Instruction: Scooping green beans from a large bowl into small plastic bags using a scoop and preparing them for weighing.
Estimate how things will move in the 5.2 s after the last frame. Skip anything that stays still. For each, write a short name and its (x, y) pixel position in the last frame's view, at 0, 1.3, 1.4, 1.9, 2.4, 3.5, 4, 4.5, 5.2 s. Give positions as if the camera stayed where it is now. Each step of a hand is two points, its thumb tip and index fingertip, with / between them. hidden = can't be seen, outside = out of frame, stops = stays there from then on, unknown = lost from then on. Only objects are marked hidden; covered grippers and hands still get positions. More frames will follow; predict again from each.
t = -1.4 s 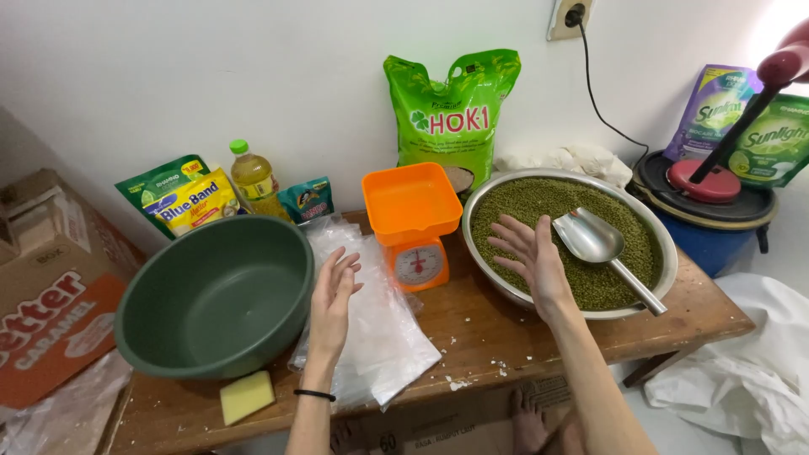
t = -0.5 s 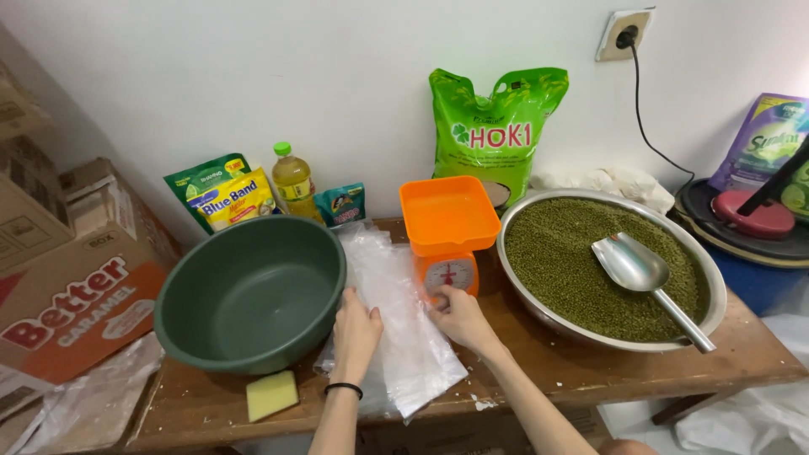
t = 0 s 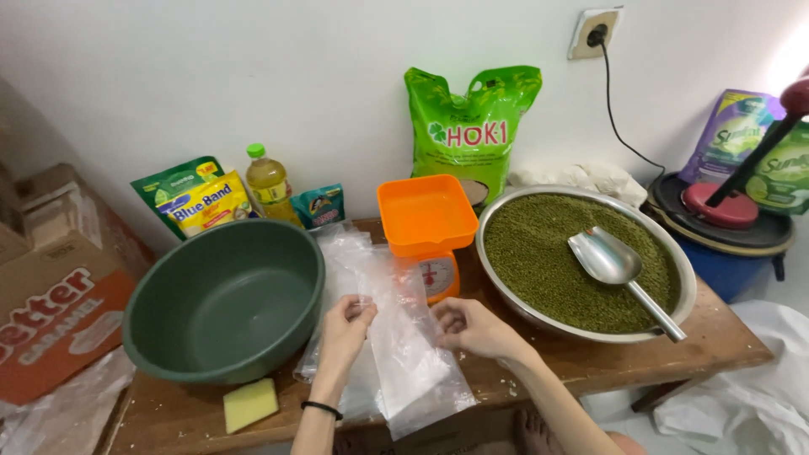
small clear plastic bag: (408, 351) (466, 309) (473, 307) (480, 324) (483, 313) (472, 310) (477, 312) (488, 310) (485, 326)
left hand: (373, 307)/(370, 300) (450, 315)/(442, 314) (449, 329)/(442, 290) (502, 329)/(457, 330) (460, 315)/(465, 311) (436, 315)/(432, 304) (457, 309)/(439, 310) (455, 324)/(459, 322) (459, 328)/(465, 332)
right hand: (438, 345)/(427, 315) (502, 290)/(496, 289) (500, 289)/(498, 291) (491, 303)/(498, 306) (511, 308)/(506, 310) (504, 314)/(495, 306) (504, 323)/(498, 319) (518, 311)/(510, 299) (509, 316)/(499, 310)

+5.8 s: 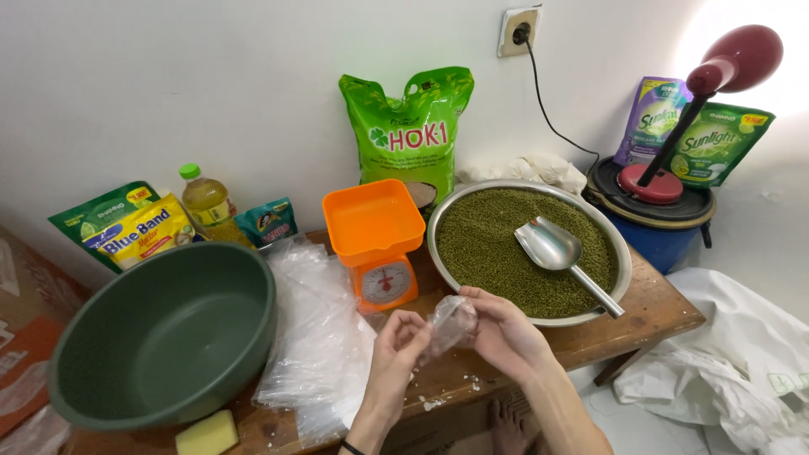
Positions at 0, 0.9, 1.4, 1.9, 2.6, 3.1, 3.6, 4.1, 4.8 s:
small clear plastic bag: (449, 324) (434, 334) (428, 319) (426, 335) (432, 327) (429, 329) (434, 319) (423, 315) (424, 324)
left hand: (432, 330)/(427, 329) (425, 327)/(415, 334) (412, 316)/(408, 319) (399, 319)/(399, 313) (424, 326)/(406, 313) (447, 337)/(416, 329) (415, 317)/(412, 321) (406, 310)/(404, 304) (404, 318)/(399, 315)
right hand: (466, 300)/(455, 295) (435, 330)/(451, 324) (442, 314)/(447, 308) (437, 320)/(429, 321) (438, 322)/(439, 320) (448, 337)/(446, 313) (436, 309)/(447, 304) (438, 311)/(436, 300) (438, 319)/(433, 310)

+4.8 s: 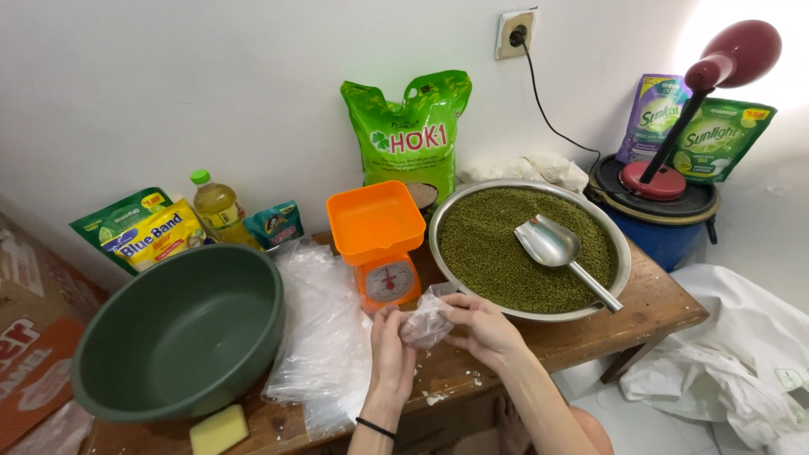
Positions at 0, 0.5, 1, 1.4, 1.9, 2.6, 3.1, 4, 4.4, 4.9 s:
small clear plastic bag: (427, 320) (421, 320) (431, 324) (436, 320) (434, 326) (443, 329) (438, 311) (512, 246) (511, 260) (507, 258)
left hand: (407, 314)/(402, 311) (399, 312)/(397, 307) (421, 333)/(405, 307) (427, 333)/(415, 315) (408, 322)/(406, 308) (422, 331)/(434, 323) (411, 324)/(433, 289) (491, 235)/(492, 214) (495, 243)/(489, 237) (490, 245)/(487, 236)
right hand: (440, 315)/(435, 306) (431, 333)/(429, 315) (448, 320)/(461, 317) (455, 312)/(457, 307) (441, 328)/(443, 307) (464, 317)/(439, 319) (458, 311)/(432, 298) (542, 255)/(530, 239) (560, 256)/(555, 244) (564, 273)/(566, 275)

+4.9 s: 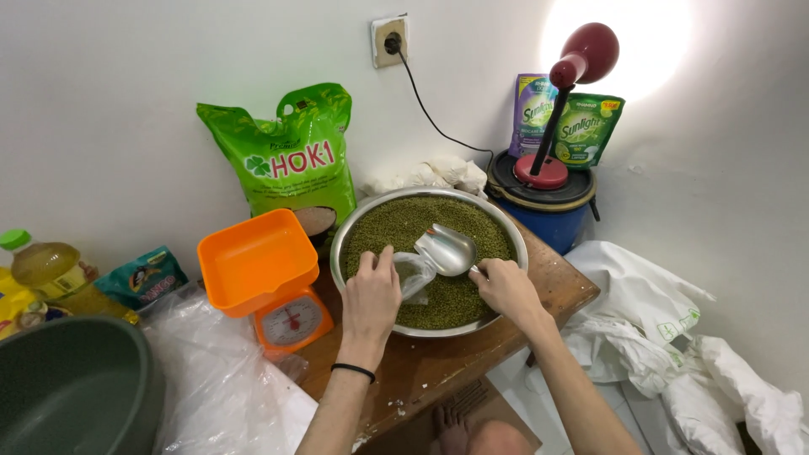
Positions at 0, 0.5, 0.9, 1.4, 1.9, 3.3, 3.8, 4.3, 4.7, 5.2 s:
small clear plastic bag: (412, 276) (402, 262) (401, 268) stops
metal scoop: (453, 255) (486, 263) (476, 281) (470, 279) (477, 269) (417, 250) (446, 245) (477, 274) (468, 277) (467, 277)
right hand: (471, 279)/(474, 279) (501, 266)/(526, 294) (490, 283)/(505, 302) (491, 278)/(506, 310) (500, 269)/(518, 304) (439, 240)/(459, 243) (477, 240)/(495, 261) (493, 270)/(509, 288) (484, 275)/(496, 294) (477, 262)/(480, 265)

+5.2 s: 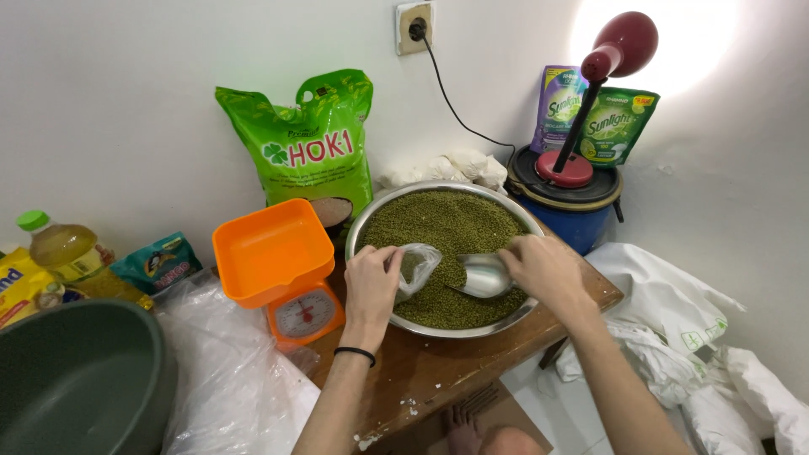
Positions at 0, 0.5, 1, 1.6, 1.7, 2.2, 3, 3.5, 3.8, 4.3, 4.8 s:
small clear plastic bag: (417, 269) (410, 267) (392, 231) (270, 212) (267, 219) (273, 244) (273, 252) (268, 263) stops
left hand: (397, 250)/(398, 251) (402, 261)/(375, 240) (365, 209)/(365, 215) (239, 189)/(241, 186) (236, 197)/(238, 196) (245, 227)/(245, 226) (249, 240)/(237, 234) (234, 252)/(213, 250) (223, 288)/(203, 278) (210, 311)/(200, 288) (211, 299)/(201, 281)
right hand: (498, 260)/(501, 264) (425, 254)/(422, 250) (414, 214)/(408, 214) (291, 182)/(286, 180) (286, 193)/(281, 190) (297, 216)/(290, 210) (288, 237)/(304, 218) (300, 223)/(334, 223) (322, 245)/(351, 246) (336, 258)/(359, 251) (325, 260)/(333, 252)

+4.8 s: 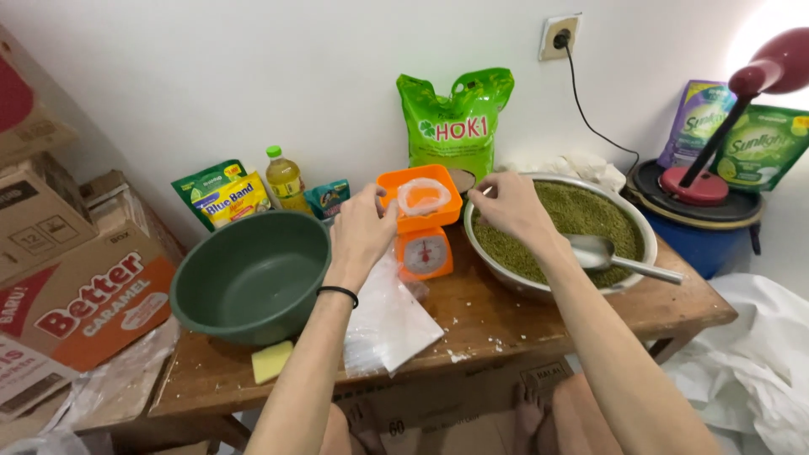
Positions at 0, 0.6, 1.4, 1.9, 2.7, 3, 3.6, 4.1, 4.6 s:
small clear plastic bag: (422, 198) (421, 197) (426, 179) (498, 177) (530, 254) (530, 258) (522, 242) (528, 245) (529, 243)
left hand: (393, 205)/(384, 196) (399, 191)/(383, 187) (406, 171)/(402, 172) (482, 157)/(472, 151) (519, 229)/(514, 232) (519, 235)/(515, 239) (505, 220)/(502, 229) (506, 214)/(508, 228) (509, 213)/(512, 232)
right hand: (469, 196)/(471, 197) (437, 190)/(445, 178) (443, 163)/(438, 158) (516, 152)/(514, 151) (544, 238)/(543, 233) (545, 246)/(543, 242) (604, 258)/(614, 277) (624, 263)/(639, 296) (637, 256)/(652, 287)

